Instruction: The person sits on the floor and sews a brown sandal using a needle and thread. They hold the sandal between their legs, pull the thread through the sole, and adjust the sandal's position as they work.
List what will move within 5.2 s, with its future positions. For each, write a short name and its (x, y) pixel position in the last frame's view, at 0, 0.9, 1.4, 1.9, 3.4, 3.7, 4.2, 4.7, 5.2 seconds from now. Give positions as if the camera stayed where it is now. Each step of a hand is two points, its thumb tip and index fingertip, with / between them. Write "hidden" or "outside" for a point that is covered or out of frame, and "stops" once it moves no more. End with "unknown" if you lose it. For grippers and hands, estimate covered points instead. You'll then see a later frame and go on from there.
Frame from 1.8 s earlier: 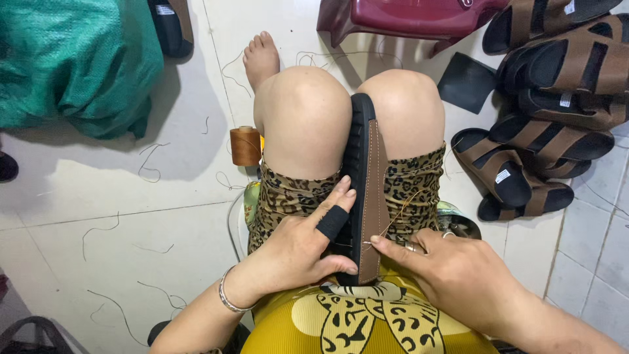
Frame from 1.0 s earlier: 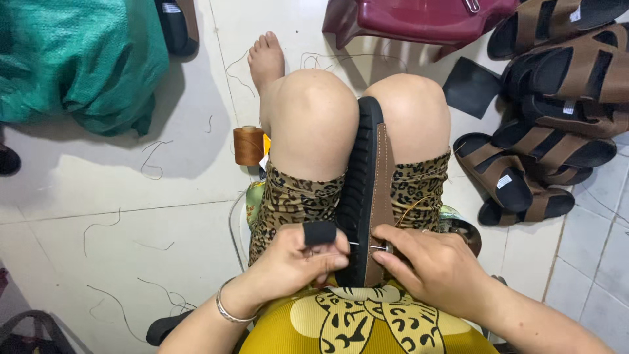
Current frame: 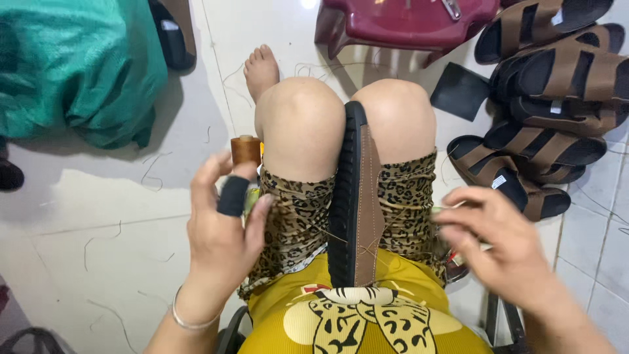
sewing awl needle: (444, 209) hidden hidden hidden (430, 199) (484, 194) (381, 244) (381, 243) (362, 236)
brown sewing thread: (393, 222) (386, 237) (381, 245) (383, 228) (382, 230) (388, 204) stops
left hand: (265, 195)/(250, 166) (391, 290)/(354, 268) (369, 320)/(324, 301) (355, 264)/(354, 273) (236, 128)/(258, 150) (216, 142)/(208, 132) (349, 278)/(341, 187) (356, 275)/(347, 190) (356, 274)/(340, 192)
right hand: (446, 234)/(437, 216) (403, 230)/(391, 239) (408, 236)/(391, 244) (401, 228)/(387, 240) (411, 194)/(407, 227) (475, 201)/(486, 157) (395, 261)/(370, 238) (409, 267)/(373, 239) (361, 247)/(356, 220)

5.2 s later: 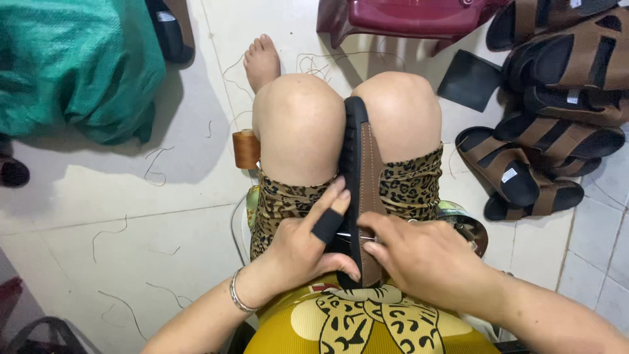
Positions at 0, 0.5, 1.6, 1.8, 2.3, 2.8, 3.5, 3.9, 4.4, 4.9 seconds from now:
sewing awl needle: (368, 237) (377, 242) hidden hidden hidden (444, 193) (387, 235) (371, 230) (381, 231) (436, 233)
brown sewing thread: (395, 202) (353, 241) (347, 238) (349, 238) (386, 248) (399, 221) (368, 238) (368, 238) (344, 242) (381, 238)
left hand: (361, 277)/(344, 192) (351, 254)/(354, 237) (325, 241)/(330, 223) (330, 245)/(336, 235) (296, 228)/(326, 220) (221, 90)/(245, 95) (358, 267)/(349, 181) (363, 260)/(352, 182) (325, 242)/(327, 245) (318, 214)/(310, 186)
right hand: (366, 248)/(362, 220) (379, 254)/(378, 220) (410, 268)/(404, 270) (387, 229)/(391, 226) (436, 217)/(438, 190) (429, 190)/(434, 231) (408, 251)/(381, 231) (396, 251)/(379, 226) (380, 242)/(381, 210) (422, 250)/(410, 248)

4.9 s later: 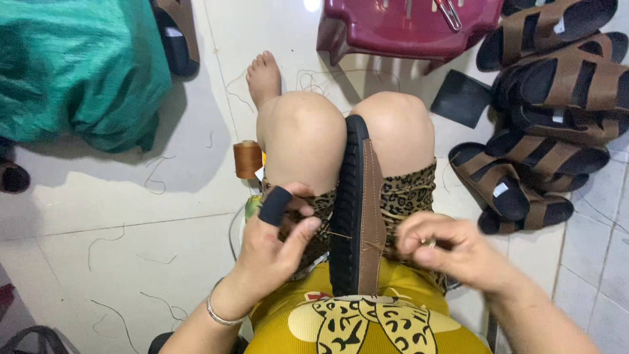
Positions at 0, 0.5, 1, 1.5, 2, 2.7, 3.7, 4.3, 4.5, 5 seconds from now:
sewing awl needle: (428, 241) (432, 224) (435, 208) (439, 192) (390, 236) (360, 228) (498, 211) hidden hidden hidden
brown sewing thread: (375, 245) (343, 237) (378, 243) (382, 219) (370, 240) (370, 240) (380, 237) (341, 228) (335, 226) (374, 234)
left hand: (316, 221)/(309, 194) (327, 241)/(333, 227) (320, 223)/(351, 211) (234, 112)/(256, 127) (340, 247)/(332, 188) (352, 255)/(344, 189) (293, 207)/(277, 183) (366, 280)/(355, 282) (296, 248)/(272, 253) (316, 237)/(345, 233)
right hand: (414, 257)/(403, 256) (383, 232)/(381, 226) (417, 241)/(408, 204) (417, 187)/(415, 222) (410, 256)/(385, 230) (363, 238)/(364, 221) (461, 215)/(490, 207) (391, 243)/(376, 252) (353, 250)/(350, 246) (420, 228)/(415, 198)

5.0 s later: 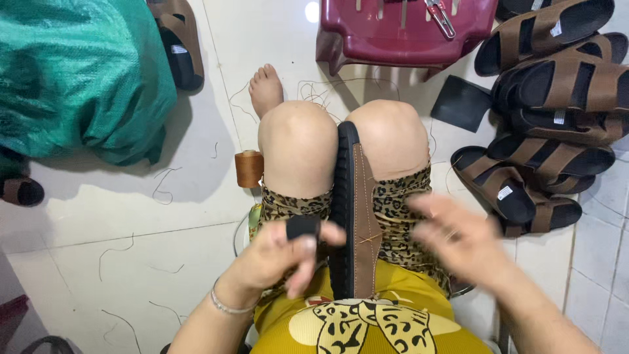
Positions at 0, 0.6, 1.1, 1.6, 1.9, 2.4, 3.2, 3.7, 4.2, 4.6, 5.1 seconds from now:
sewing awl needle: hidden (442, 191) (380, 230) (362, 225) (371, 224) (453, 237) (572, 168) outside (424, 241) (481, 165) (380, 219)
brown sewing thread: (370, 239) (383, 193) (357, 229) (357, 229) (337, 227) (383, 226) (374, 218) (437, 201) (324, 197) (336, 226) (360, 220)
left hand: (313, 243)/(342, 239) (244, 120)/(263, 138) (345, 257)/(336, 180) (349, 253)/(339, 182) (324, 231)/(323, 224) (312, 217)/(314, 200) (290, 209)/(297, 193) (315, 274)/(284, 279) (229, 102)/(256, 91) (200, 137)/(198, 152) (346, 243)/(339, 178)
right hand: (418, 233)/(413, 204) (425, 184)/(419, 217) (396, 247)/(372, 222) (387, 243)/(365, 221) (373, 234)/(368, 209) (472, 245)/(447, 205) (402, 253)/(392, 253) outside (396, 243)/(379, 253) (464, 166)/(477, 131) (399, 235)/(372, 214)

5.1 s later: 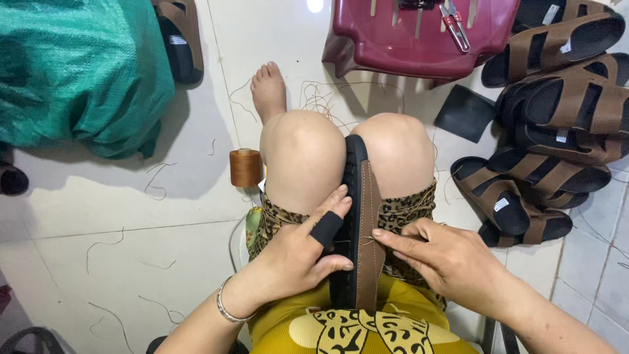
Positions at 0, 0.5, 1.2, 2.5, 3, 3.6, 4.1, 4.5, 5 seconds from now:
sewing awl needle: (385, 238) (370, 233) (408, 235) hidden (439, 269) (431, 221) (397, 237) (386, 233) (384, 234)
brown sewing thread: (369, 243) (372, 241) (376, 238) (430, 224) (331, 217) (368, 240) stops
left hand: (353, 266)/(347, 199) (353, 260)/(343, 207) (322, 226)/(316, 197) (328, 283)/(305, 285) (269, 110)/(304, 101) (317, 222)/(306, 193) (352, 266)/(342, 192) stops
right hand: (404, 255)/(378, 233) (372, 242)/(369, 215) (422, 248)/(408, 235) unknown

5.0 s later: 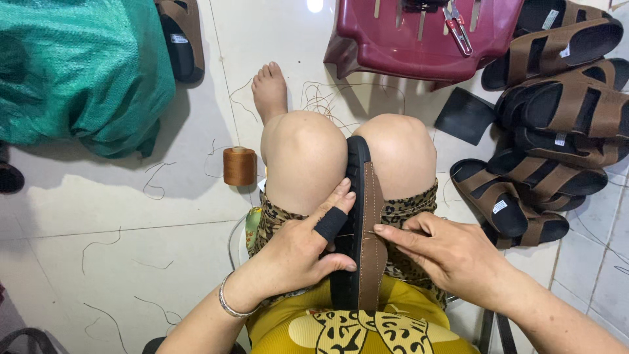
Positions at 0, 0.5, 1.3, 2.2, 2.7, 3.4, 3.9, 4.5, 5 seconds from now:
sewing awl needle: (388, 235) (371, 229) (419, 232) (397, 242) outside (494, 202) (400, 222) (384, 227) (378, 226)
brown sewing thread: (374, 241) (374, 241) (386, 232) (390, 242) (405, 228) (327, 191) (395, 212) (395, 212) (349, 234)
left hand: (355, 266)/(350, 195) (361, 262)/(351, 195) (346, 237)/(353, 216) (313, 236)/(306, 216) (326, 276)/(305, 285) (226, 64)/(252, 77) (304, 197)/(298, 173) (356, 253)/(354, 191) (327, 238)/(337, 230)
right hand: (404, 252)/(379, 228) (397, 250)/(377, 225) (443, 250)/(419, 213) (404, 259)/(391, 243) (602, 156)/(609, 141) (442, 212)/(426, 243) (423, 244)/(396, 218) (418, 247)/(379, 222) (383, 235)/(379, 206)

